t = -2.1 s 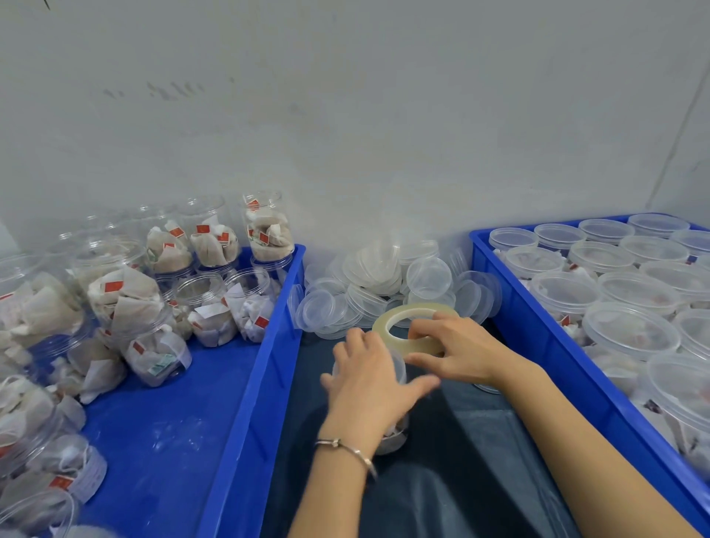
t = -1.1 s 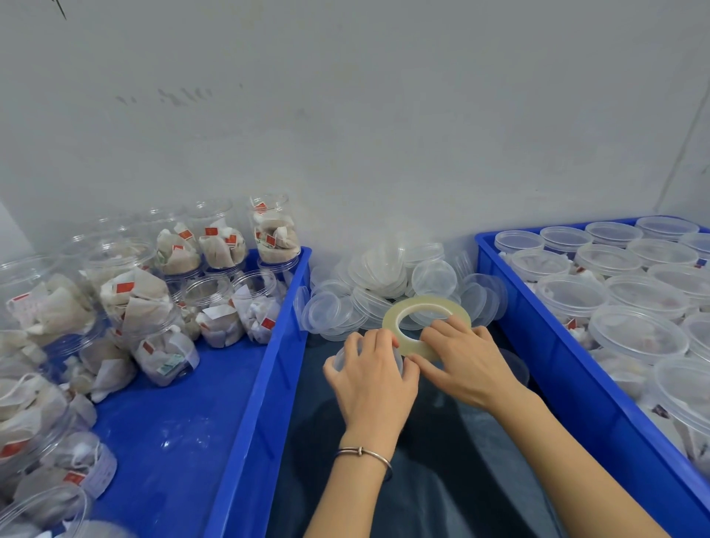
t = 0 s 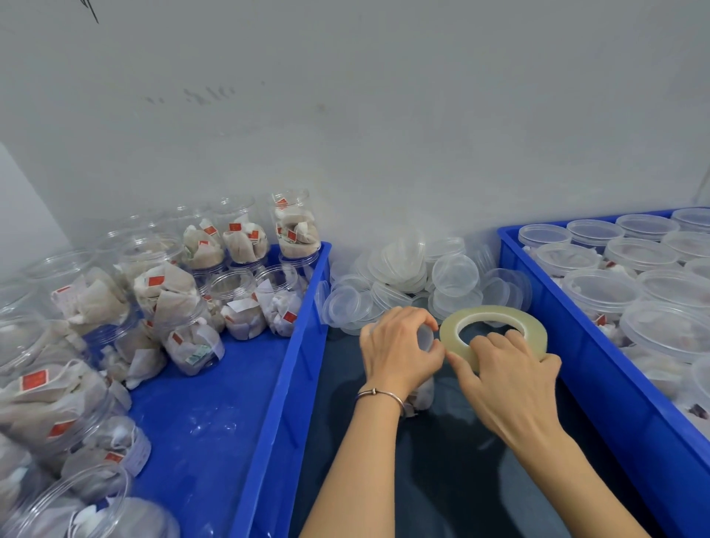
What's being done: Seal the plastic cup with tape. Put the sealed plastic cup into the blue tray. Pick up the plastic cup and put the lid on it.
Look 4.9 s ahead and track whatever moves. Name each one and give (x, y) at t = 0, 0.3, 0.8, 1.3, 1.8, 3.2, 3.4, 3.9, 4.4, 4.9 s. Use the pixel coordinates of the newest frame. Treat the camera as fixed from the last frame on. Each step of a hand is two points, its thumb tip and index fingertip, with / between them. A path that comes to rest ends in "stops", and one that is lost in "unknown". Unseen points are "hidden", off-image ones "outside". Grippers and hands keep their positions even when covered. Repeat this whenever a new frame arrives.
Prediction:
roll of clear yellowish tape: (493, 335) (485, 346) (443, 331) (444, 359) stops
lidded plastic cup of tea bags: (410, 375) (383, 352) (379, 366) (439, 309) (699, 307) hidden hidden hidden hidden hidden
clear plastic cup of tea bags: (161, 285) (161, 285) (161, 285) (161, 285) (161, 285) (161, 285) (161, 285) (161, 285) (147, 272) (313, 260)
left hand: (441, 340)/(437, 328) (407, 315)/(402, 310) (415, 344)/(404, 317) (471, 318)/(450, 265) outside/(689, 260) (421, 305)/(424, 284) (304, 318)/(293, 298) (186, 307)/(128, 268) (176, 264)/(156, 265) (343, 271)/(323, 275)
right hand: (452, 345)/(476, 367) (455, 367)/(481, 387) (416, 346)/(429, 339) (427, 345)/(453, 267) (644, 318)/outside (439, 316)/(427, 298) (316, 330)/(306, 319) (231, 369)/(236, 356) (230, 366)/(231, 358) (404, 344)/(398, 323)

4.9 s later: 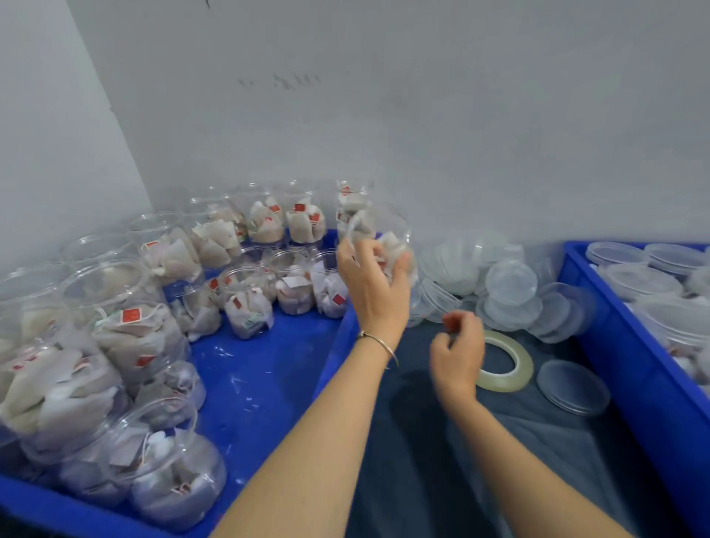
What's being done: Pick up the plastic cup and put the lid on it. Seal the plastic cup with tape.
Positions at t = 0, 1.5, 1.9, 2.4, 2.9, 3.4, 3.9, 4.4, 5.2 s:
roll of clear yellowish tape: (499, 361) (499, 361) (499, 361) (499, 361) (499, 361) (499, 361) (581, 332) (530, 306) (553, 330)
clear plastic cup of tea bags: (378, 246) (479, 386) (483, 398) (489, 395) (484, 385) (480, 376) stops
round translucent plastic lid: (574, 387) (484, 348) (485, 354) (489, 350) (482, 344) (483, 345) (492, 344) stops
left hand: (406, 260)/(386, 262) (495, 418)/(493, 359) (491, 399)/(481, 348) (501, 349)/(500, 317) unknown
right hand: (454, 342)/(450, 320) (452, 362)/(469, 355) (448, 365)/(450, 350) (439, 375)/(453, 333) (448, 358)/(450, 317) (514, 361)/(496, 325) (583, 301)/(583, 331) (530, 315)/(526, 320) (533, 339)/(535, 341)

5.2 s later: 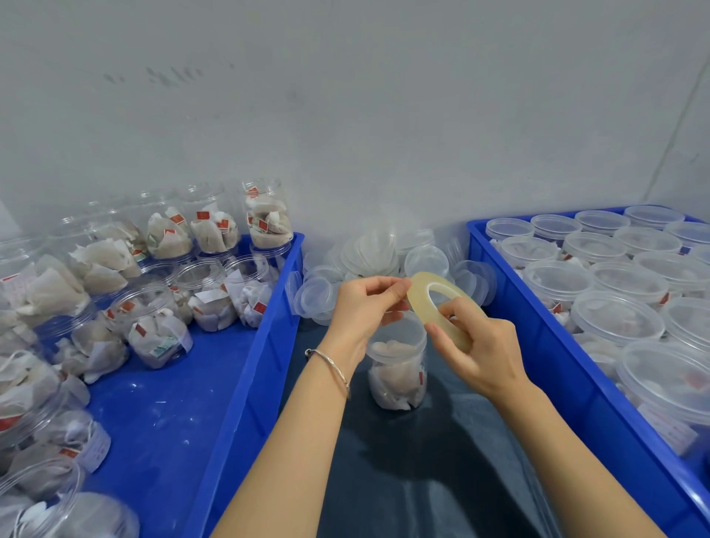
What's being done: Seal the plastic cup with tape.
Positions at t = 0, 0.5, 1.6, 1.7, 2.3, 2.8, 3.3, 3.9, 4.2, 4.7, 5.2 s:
roll of clear yellowish tape: (443, 310) (441, 308) (497, 330) (491, 341) (469, 329) (466, 330) (464, 326) (467, 318) (446, 301) (439, 303) (446, 303)
round translucent plastic lid: (396, 335) (396, 335) (396, 335) (396, 335) (396, 335) (393, 327) (392, 325) (382, 336) (390, 343) (391, 337) (381, 334)
left hand: (408, 284)/(410, 285) (406, 283)/(410, 279) (417, 375)/(407, 378) (404, 381)/(397, 382) (377, 364)/(377, 372) (376, 356)/(367, 349) (434, 364)/(385, 338) (393, 391)/(359, 346) (387, 400)/(367, 349) (382, 385)/(369, 317) (424, 372)/(366, 325)
right hand: (432, 320)/(438, 320) (429, 319)/(436, 320) (474, 355)/(443, 297) (467, 361)/(434, 310) (440, 343)/(419, 308) (441, 337)/(420, 310) (436, 337)/(419, 303) (456, 329)/(472, 339) (436, 320)/(453, 325) (424, 319)/(427, 316) (438, 328)/(452, 330)

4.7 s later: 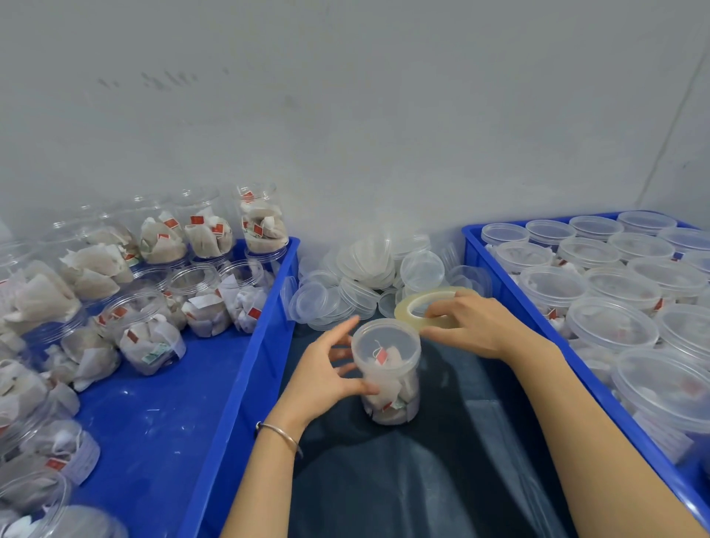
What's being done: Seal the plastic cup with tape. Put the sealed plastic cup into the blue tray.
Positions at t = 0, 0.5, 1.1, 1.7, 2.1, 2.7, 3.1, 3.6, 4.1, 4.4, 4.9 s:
roll of clear yellowish tape: (435, 310) (442, 310) (422, 311) (424, 313) (424, 313) (417, 318) (419, 323) (452, 322) (430, 329) (424, 351) (424, 351)
clear plastic cup of tea bags: (388, 374) (381, 370) (375, 374) (375, 377) (373, 376) (370, 370) (377, 378) (380, 369) (329, 346) (331, 344) (592, 297)
round translucent plastic lid: (386, 345) (377, 342) (375, 340) (370, 339) (368, 338) (364, 337) (351, 333) (336, 328) (322, 324) (327, 322) (592, 280)
left hand: (378, 392)/(365, 324) (419, 379)/(362, 332) (392, 397)/(370, 322) (414, 328)/(379, 314) (408, 331)/(379, 311) (402, 333)/(387, 320) (413, 338)/(400, 329) (396, 322)/(388, 317) (358, 338)/(350, 310) (354, 342)/(347, 301) (626, 335)/(598, 249)
right hand: (419, 326)/(422, 322) (434, 334)/(447, 337) (417, 329)/(433, 335) (411, 332)/(427, 339) (411, 330)/(424, 335) (408, 336)/(416, 338) (412, 336)/(420, 341) (424, 326)/(433, 342) (411, 339)/(421, 347) (381, 367)/(401, 310) (553, 316)/(662, 255)

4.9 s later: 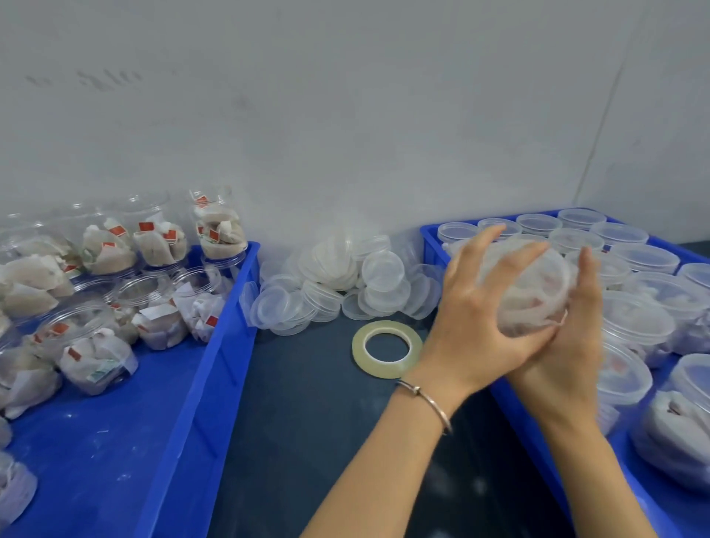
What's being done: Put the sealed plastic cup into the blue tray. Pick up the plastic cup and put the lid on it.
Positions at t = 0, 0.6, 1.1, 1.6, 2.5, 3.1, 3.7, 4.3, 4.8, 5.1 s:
clear plastic cup of tea bags: (89, 351) (89, 351) (89, 351) (89, 351) (89, 351) (124, 320) (322, 355) (353, 376) (355, 371) (372, 363)
round translucent plastic lid: hidden hidden hidden hidden hidden hidden hidden (415, 303) (413, 308) (372, 291)

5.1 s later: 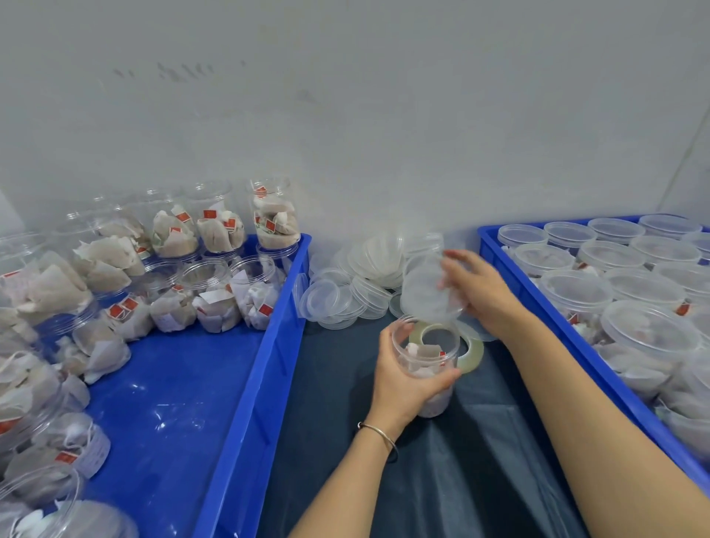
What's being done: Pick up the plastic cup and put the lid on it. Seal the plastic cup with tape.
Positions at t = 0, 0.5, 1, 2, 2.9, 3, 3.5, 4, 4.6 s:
roll of clear yellowish tape: (450, 346) (450, 346) (452, 346) (454, 346) (464, 304) (467, 304) (469, 306) (476, 303) (474, 288)
clear plastic cup of tea bags: (426, 366) (428, 376) (427, 373) (403, 358) (418, 369) stops
round translucent plastic lid: (430, 292) (427, 332) (421, 335) (401, 328) (400, 331) (400, 331) (400, 331) hidden hidden
left hand: (453, 374)/(412, 325) (437, 360)/(422, 320) (449, 365)/(441, 336) (424, 362)/(383, 305) (451, 288)/(444, 272) (450, 294)/(446, 284) (458, 295)/(467, 303) (478, 303)/(464, 303) (471, 289)/(472, 271)
right hand: (445, 263)/(436, 259) (389, 342)/(393, 307) (391, 340)/(394, 304) (458, 376)/(461, 365) (465, 305)/(469, 309) (469, 303)/(471, 309) (470, 304)/(476, 310) (474, 306)/(476, 310) (488, 292)/(483, 301)

